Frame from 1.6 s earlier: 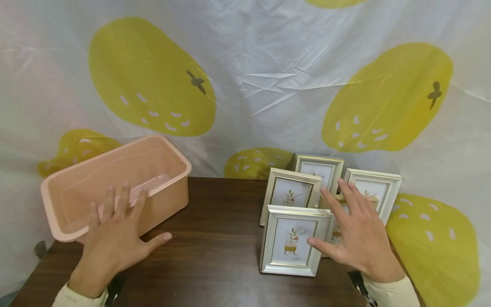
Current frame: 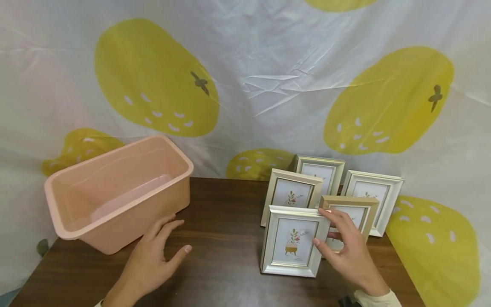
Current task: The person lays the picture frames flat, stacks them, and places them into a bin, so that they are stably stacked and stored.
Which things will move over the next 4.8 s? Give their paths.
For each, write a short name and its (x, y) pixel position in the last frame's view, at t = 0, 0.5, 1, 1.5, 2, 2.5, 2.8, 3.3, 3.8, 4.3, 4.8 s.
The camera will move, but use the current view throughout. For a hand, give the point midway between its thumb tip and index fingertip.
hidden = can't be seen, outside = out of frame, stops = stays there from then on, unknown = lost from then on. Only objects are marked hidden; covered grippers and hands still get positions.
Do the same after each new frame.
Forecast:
white picture frame with gold trim: (295, 241) (295, 241) (294, 242) (288, 243) (282, 249) (272, 255) (266, 260) (264, 258) (266, 251) (268, 246) (267, 244)
left hand: (194, 229) (206, 241) (212, 245) (221, 250) (231, 246) (236, 243) (240, 242) (243, 243) (243, 250) (241, 249) (236, 248)
right hand: (315, 220) (317, 224) (315, 227) (309, 231) (305, 235) (298, 238) (295, 240) (298, 236) (298, 231) stops

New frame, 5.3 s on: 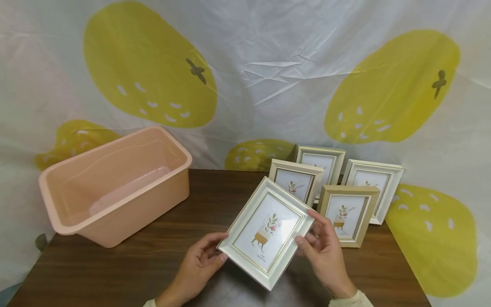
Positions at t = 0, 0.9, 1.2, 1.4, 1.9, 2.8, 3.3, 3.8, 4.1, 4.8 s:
white picture frame with gold trim: (267, 232) (266, 236) (261, 244) (256, 253) (249, 256) stops
left hand: (232, 241) (230, 234) (225, 236) (222, 237) (215, 233) (219, 233) (220, 233) (219, 235) stops
right hand: (303, 220) (298, 226) (296, 230) (292, 235) (286, 243) (280, 243) (278, 245) (279, 244) (279, 245) (288, 232)

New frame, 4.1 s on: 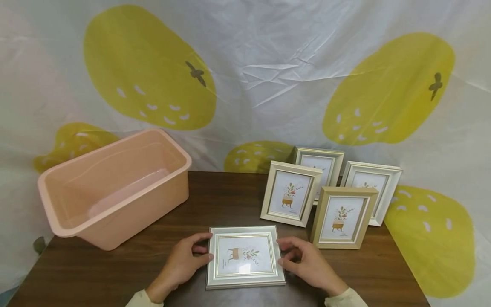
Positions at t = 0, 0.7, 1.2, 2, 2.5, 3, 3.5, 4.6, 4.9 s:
tan wooden picture frame: (343, 217) (343, 217) (343, 217) (343, 217) (343, 219) (341, 220) (333, 226) (337, 234) (331, 232)
right hand: (278, 247) (287, 233) (320, 213) (354, 193) (353, 195) (353, 199) (353, 208) (354, 211) (355, 212)

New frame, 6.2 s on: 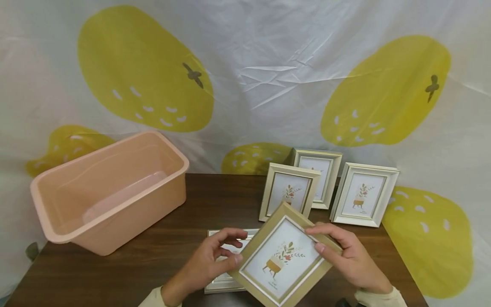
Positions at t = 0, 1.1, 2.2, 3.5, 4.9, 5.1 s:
tan wooden picture frame: (284, 257) (276, 261) (268, 246) (252, 249) (243, 255) (244, 255)
left hand: (248, 240) (248, 243) (231, 239) (220, 233) (215, 237) (216, 239)
right hand: (311, 234) (305, 238) (299, 224) (286, 231) (274, 241) (274, 242)

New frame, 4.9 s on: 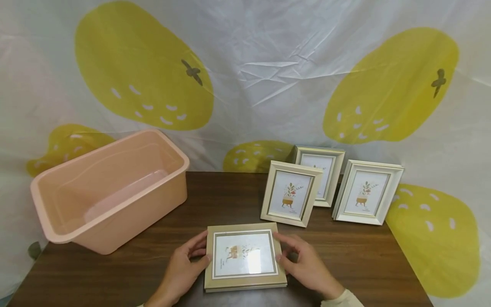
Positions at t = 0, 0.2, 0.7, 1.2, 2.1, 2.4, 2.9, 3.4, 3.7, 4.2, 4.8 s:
cream picture frame: (291, 194) (291, 194) (291, 194) (291, 194) (291, 194) (291, 194) (290, 194) (290, 198) (288, 197) (297, 200) (302, 203)
right hand: (275, 240) (276, 241) (276, 244) (283, 234) (313, 186) (310, 179) (305, 177) (305, 183) (305, 184) (315, 185) (328, 190)

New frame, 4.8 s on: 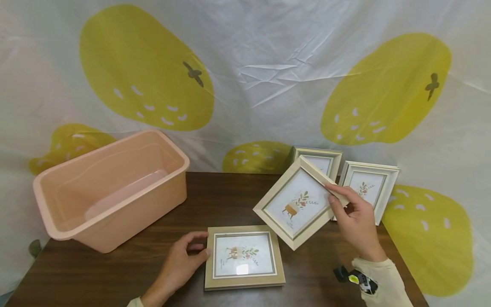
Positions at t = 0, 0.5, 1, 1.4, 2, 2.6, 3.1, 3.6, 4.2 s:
cream picture frame: (300, 202) (283, 219) (270, 232) (266, 238) (267, 238) (269, 231) (268, 228) (264, 228) (257, 243)
left hand: (216, 237) (230, 224) (241, 220) (240, 220) (240, 226) (233, 228) (235, 236) (234, 232) (222, 231)
right hand: (325, 190) (313, 200) (302, 210) (298, 214) (299, 214) (302, 209) (301, 208) (297, 213) (289, 223)

